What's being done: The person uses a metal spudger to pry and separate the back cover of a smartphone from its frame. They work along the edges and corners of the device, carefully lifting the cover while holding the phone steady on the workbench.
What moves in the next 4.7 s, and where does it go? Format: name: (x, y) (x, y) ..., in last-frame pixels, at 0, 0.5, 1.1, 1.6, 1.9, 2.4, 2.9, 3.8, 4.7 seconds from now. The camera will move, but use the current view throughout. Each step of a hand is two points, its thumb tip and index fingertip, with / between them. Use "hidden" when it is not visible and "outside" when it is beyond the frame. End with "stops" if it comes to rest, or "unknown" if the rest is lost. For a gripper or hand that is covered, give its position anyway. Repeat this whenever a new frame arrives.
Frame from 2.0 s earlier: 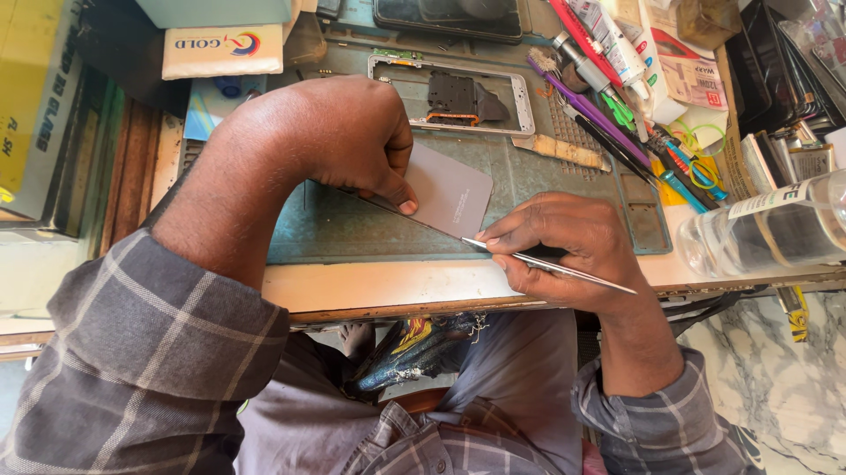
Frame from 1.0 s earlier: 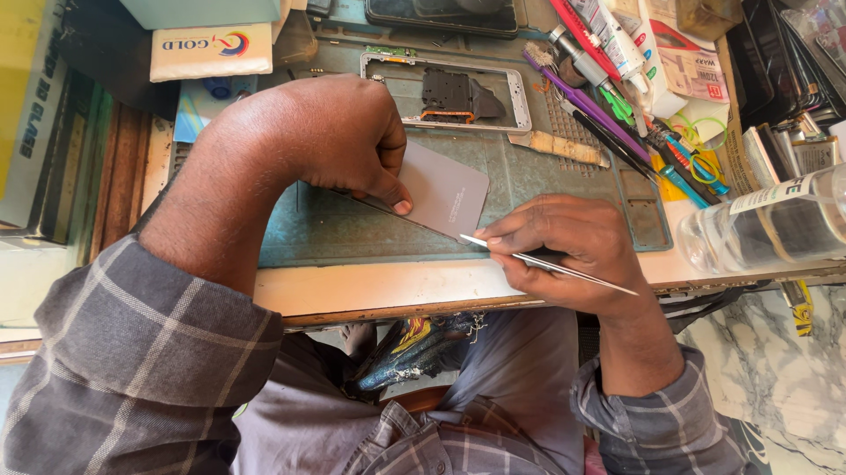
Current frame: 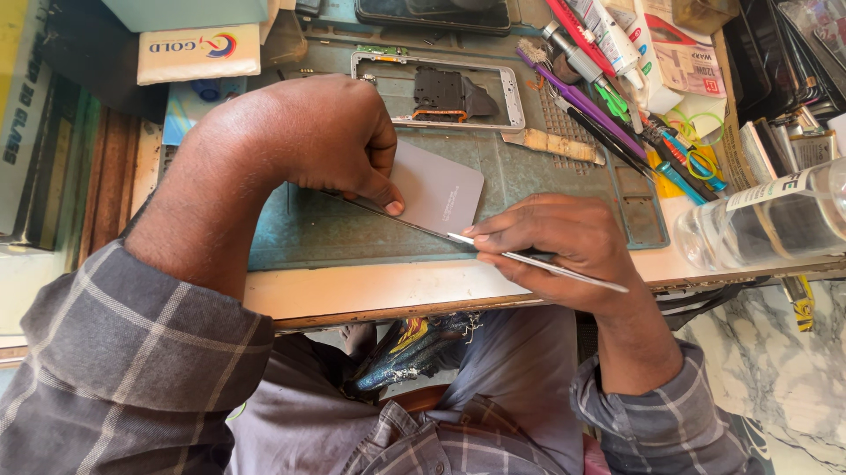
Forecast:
thin metal spudger: (538, 263) (539, 268) (531, 266) (532, 270) (550, 265) (587, 243) (535, 263) (553, 265) (550, 268)
grey smartphone with back cover: (419, 182) (415, 187) (413, 187) (411, 188) (401, 181) (387, 154) (408, 183) (427, 196) (430, 198)
left hand: (388, 215)/(364, 188) (387, 215)/(367, 188) (383, 215)/(363, 189) (445, 243)/(444, 222) (458, 234)/(454, 227) (453, 330)/(429, 309) (388, 210)/(365, 183) (411, 226)/(389, 195) (413, 228)/(392, 202)
right hand: (484, 262)/(489, 248) (484, 264)/(491, 253) (477, 262)/(482, 249) (475, 263)/(482, 246) (491, 259)/(503, 241) (539, 234)/(548, 208) (482, 262)/(485, 248) (494, 263)/(503, 252) (489, 266)/(498, 255)

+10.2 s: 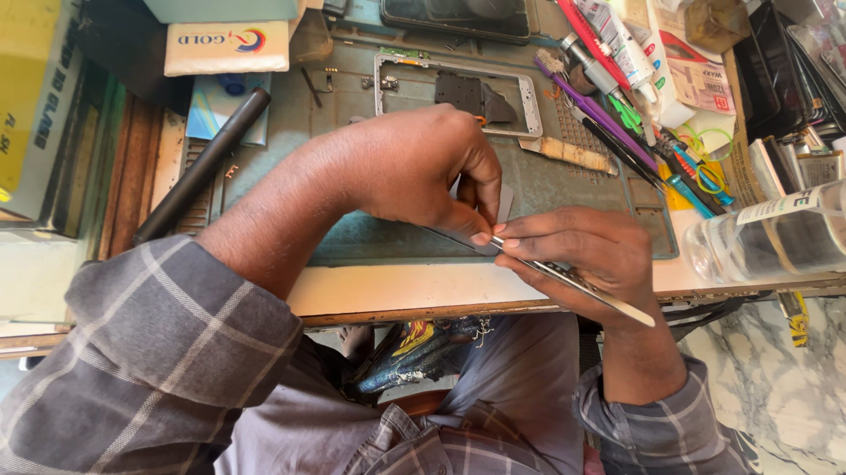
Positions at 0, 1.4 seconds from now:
thin metal spudger: (572, 281) (596, 262)
grey smartphone with back cover: (456, 193) (498, 196)
left hand: (478, 244)/(481, 224) (500, 237)/(471, 240)
right hand: (499, 263)/(517, 247) (523, 250)/(537, 226)

